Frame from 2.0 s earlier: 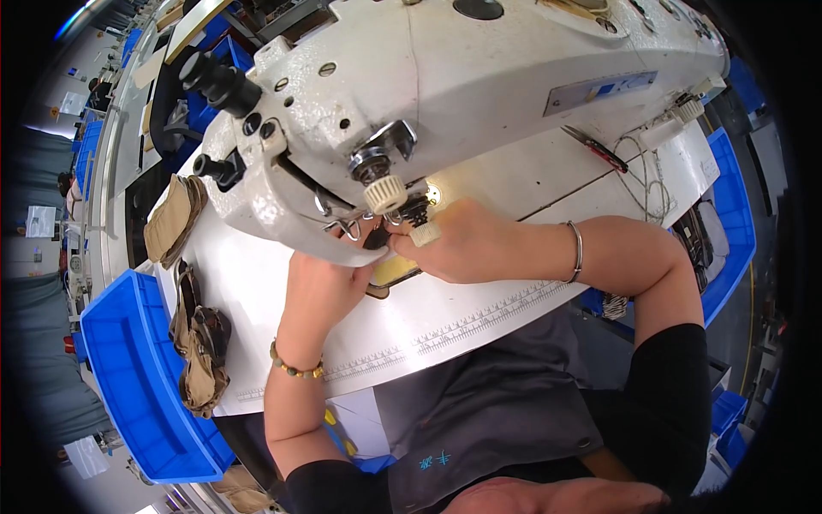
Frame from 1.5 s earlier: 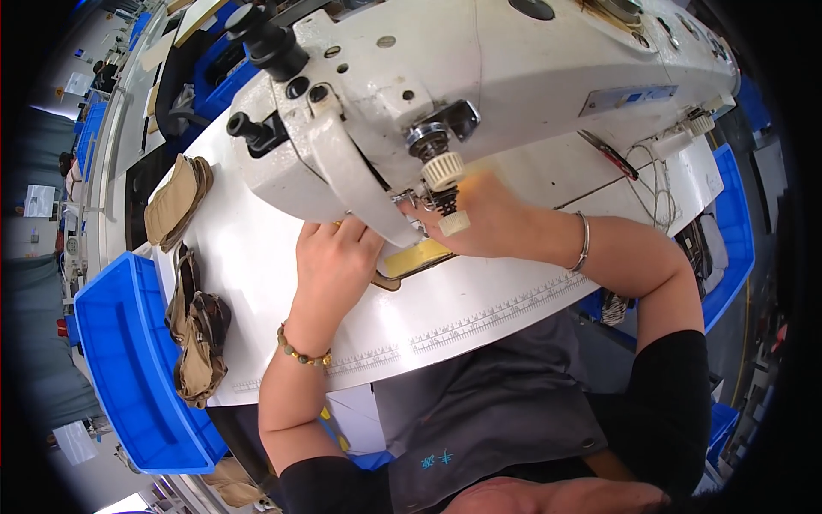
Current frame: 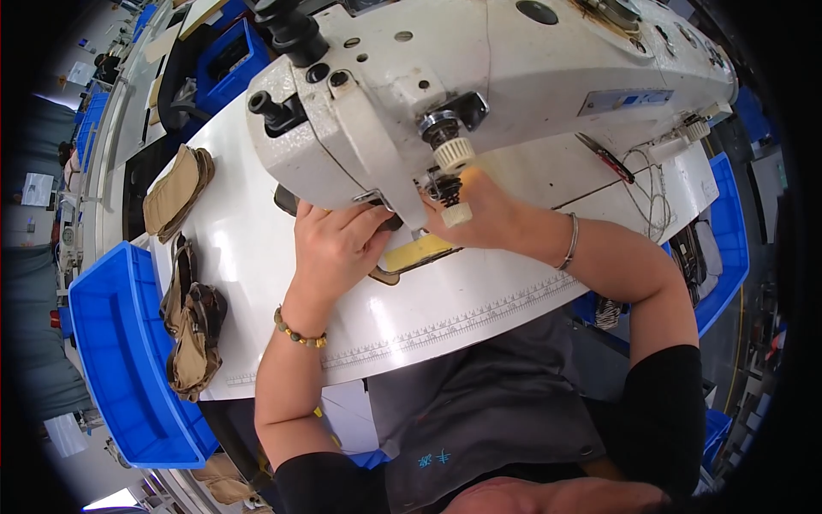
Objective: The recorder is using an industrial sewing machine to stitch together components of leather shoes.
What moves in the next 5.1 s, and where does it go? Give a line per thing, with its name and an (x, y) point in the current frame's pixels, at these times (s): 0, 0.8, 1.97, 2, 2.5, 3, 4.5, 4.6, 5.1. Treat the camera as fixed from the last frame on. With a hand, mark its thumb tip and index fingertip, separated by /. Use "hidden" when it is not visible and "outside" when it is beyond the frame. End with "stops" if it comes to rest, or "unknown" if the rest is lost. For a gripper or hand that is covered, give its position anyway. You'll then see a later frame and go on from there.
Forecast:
dark plaid fabric piece with tan backing: (337, 209) (295, 204) (293, 221) (293, 221) (301, 228) (295, 232) hidden hidden hidden
tan oval fabric panel: (171, 190) (171, 190) (171, 190) (171, 190) (171, 190) (171, 190) (171, 190) (166, 197) (364, 240)
left hand: (378, 230)/(385, 215) (377, 238)/(392, 219) (374, 233)/(387, 211) (373, 233)/(387, 210) (386, 239)/(394, 214) (372, 223)/(386, 204) (222, 188)/(210, 181) (204, 182)/(195, 182) (400, 268)/(390, 248)
right hand: (414, 211)/(411, 205) (436, 233)/(438, 226) (443, 212)/(447, 208) (444, 212)/(448, 209) (431, 225)/(428, 218) (434, 223)/(424, 214) (663, 278)/(665, 287) (659, 280)/(662, 290) (596, 250)/(602, 251)

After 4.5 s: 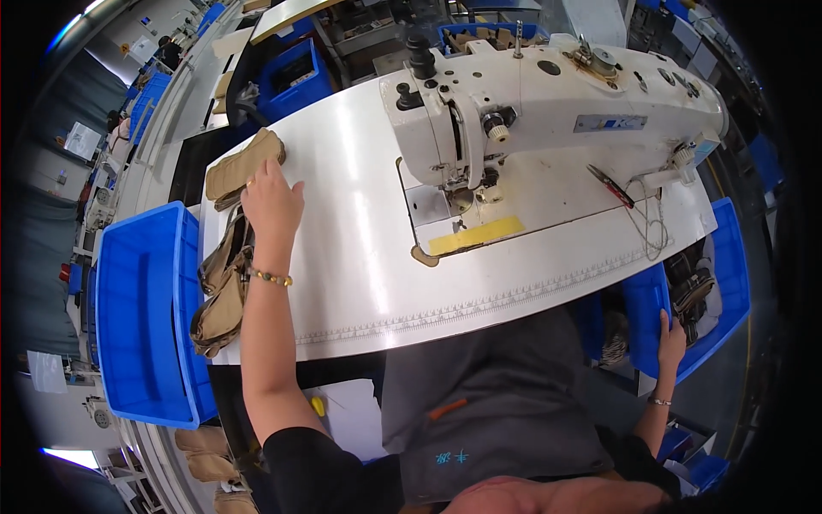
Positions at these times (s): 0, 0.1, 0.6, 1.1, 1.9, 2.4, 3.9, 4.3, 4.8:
tan oval fabric panel: (242, 164) (236, 169) (411, 231) (425, 245) (421, 247) (421, 247) (407, 234) stops
bunch of plaid fabric uppers: (224, 306) (224, 306) (224, 306) (224, 306) (224, 306) (224, 306) (228, 281) (182, 288) (217, 280)
left hand: (290, 174)/(281, 165) (272, 166)/(265, 164) (436, 261)/(430, 243) (476, 262)/(489, 237) (603, 204)/(629, 188) (595, 206)/(620, 185) (213, 313)/(202, 288) (169, 295)/(170, 289) (195, 269)/(187, 263)
right hand: (666, 309)/(669, 321) (662, 310)/(666, 322) (600, 258)/(604, 258) (665, 179)/(680, 178) (654, 156)/(678, 149) (652, 158)/(676, 152) (453, 262)/(434, 235) stops

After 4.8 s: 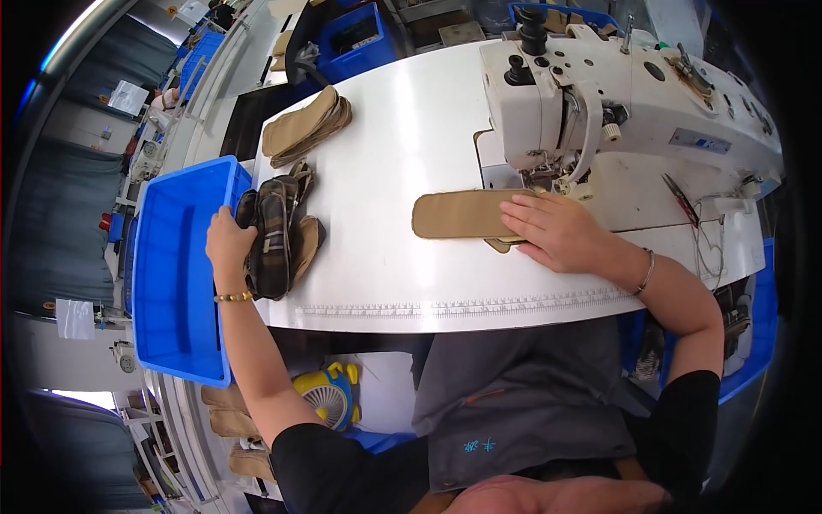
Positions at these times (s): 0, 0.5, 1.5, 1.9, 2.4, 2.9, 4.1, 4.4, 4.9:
tan oval fabric panel: (475, 215) (477, 214) (492, 212) (492, 212) (492, 212) (492, 212) (482, 211) (479, 221) hidden
plaid zippered upper with tan label: hidden (258, 245) (497, 324) (516, 311) (509, 297) (510, 310) (448, 268) (457, 240) (463, 233)
bunch of plaid fabric uppers: (271, 238) (290, 215) stops
left hand: (246, 223)/(238, 216) (229, 234)/(241, 238) (424, 275)/(470, 305) (513, 263)/(502, 291) (512, 292)/(502, 272) (512, 301)/(518, 286) (483, 239)/(479, 237) (499, 224)/(499, 223) (503, 214)/(500, 211)
right hand: (523, 249)/(507, 219) (521, 250)/(508, 219) (536, 274)/(518, 280) (536, 330)/(550, 325) (529, 272)/(523, 284) (526, 283)/(523, 293) (532, 238)/(517, 214) (533, 242)/(518, 225) (529, 239)/(528, 235)

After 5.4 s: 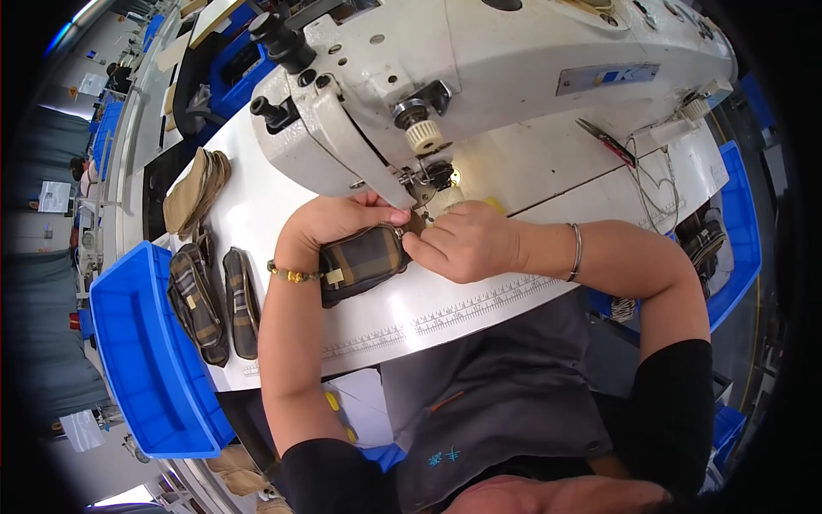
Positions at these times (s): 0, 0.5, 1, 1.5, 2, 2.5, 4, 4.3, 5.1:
plaid zippered upper with tan label: (362, 260) (350, 255) (351, 251) (354, 254) (354, 254) (352, 256) (356, 256) (355, 253) (350, 235)
left hand: (405, 219)/(407, 216) (395, 223)/(383, 217) (393, 210)/(385, 202) (394, 212)/(387, 206) (398, 210)/(392, 202) (395, 202)/(381, 194) (398, 203)/(384, 198) (393, 201)/(383, 188) (380, 186)/(374, 172)
right hand: (428, 248)/(428, 243) (432, 248)/(431, 241) (441, 238)/(429, 221) (446, 255)/(452, 249) (442, 251)/(426, 233) (445, 246)/(428, 223) (446, 247)/(446, 237) (448, 240)/(448, 231) (444, 225)/(447, 223)

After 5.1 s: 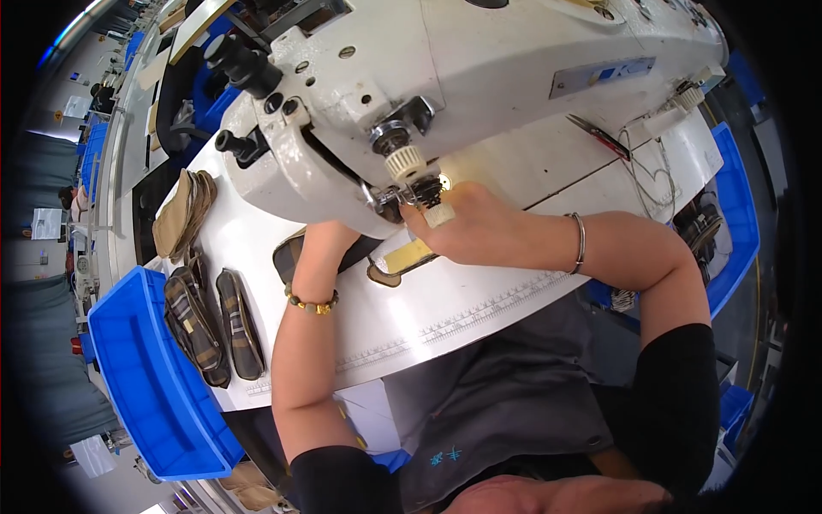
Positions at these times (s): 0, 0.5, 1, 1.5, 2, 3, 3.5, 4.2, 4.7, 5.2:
tan oval fabric panel: hidden hidden hidden hidden hidden hidden (357, 289) (370, 306) (364, 289) (376, 286)
plaid zippered upper with tan label: (342, 248) (318, 246) (326, 242) (327, 243) (328, 243) (353, 271) (379, 286) (397, 293) (392, 286) (407, 283)
left hand: (369, 196)/(362, 181) (387, 226)/(379, 209) (388, 209)/(383, 204) (384, 223)/(375, 207) (387, 223)/(370, 211) (385, 209)/(367, 196) (383, 219)/(365, 204) (391, 215)/(371, 217) (388, 207)/(361, 203) (383, 208)/(361, 206)
right hand: (437, 232)/(440, 230) (434, 223)/(429, 220) (424, 218)/(422, 210) (432, 227)/(432, 224) (440, 235)/(444, 230) (439, 220)/(443, 214) (438, 238)/(418, 230) (430, 247)/(433, 241) (425, 255)/(428, 246) (430, 241)/(437, 239)

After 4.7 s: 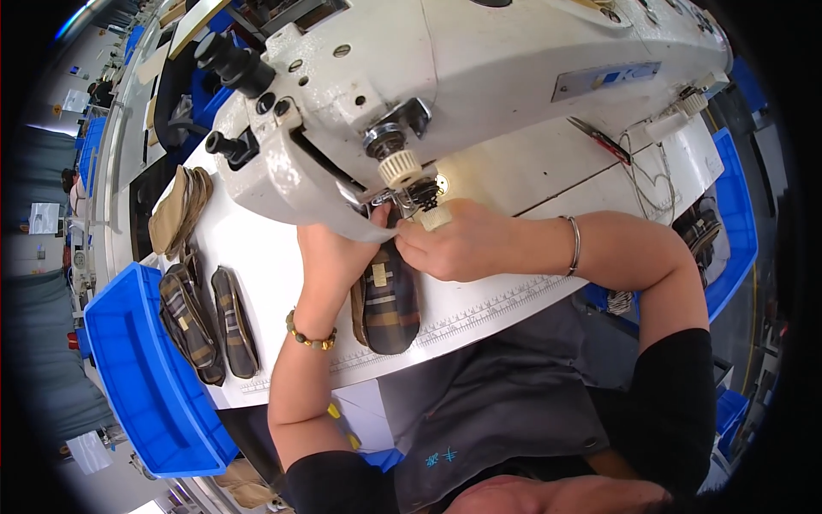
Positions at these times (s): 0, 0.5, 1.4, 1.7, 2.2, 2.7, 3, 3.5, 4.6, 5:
plaid zippered upper with tan label: (388, 287) (403, 284) (403, 282) (405, 279) (400, 263) (403, 256) (404, 255) (405, 255) (396, 222) (395, 235)
left hand: (385, 207)/(358, 202) (380, 208)/(357, 205) (389, 241)/(395, 230) (397, 253)/(405, 231) (412, 304)/(403, 246) (392, 297)/(413, 257) (397, 289)/(414, 256) (404, 293)/(415, 257) (399, 268)/(413, 235) (384, 242)/(394, 216)
right hand: (421, 256)/(424, 247) (426, 241)/(434, 240) (446, 299)/(435, 271) (449, 300)/(437, 275) (437, 281)/(429, 252) (448, 302)/(452, 285) (449, 306)/(454, 292) (451, 306)/(456, 297) (443, 289)/(434, 272) (428, 265)/(431, 254)

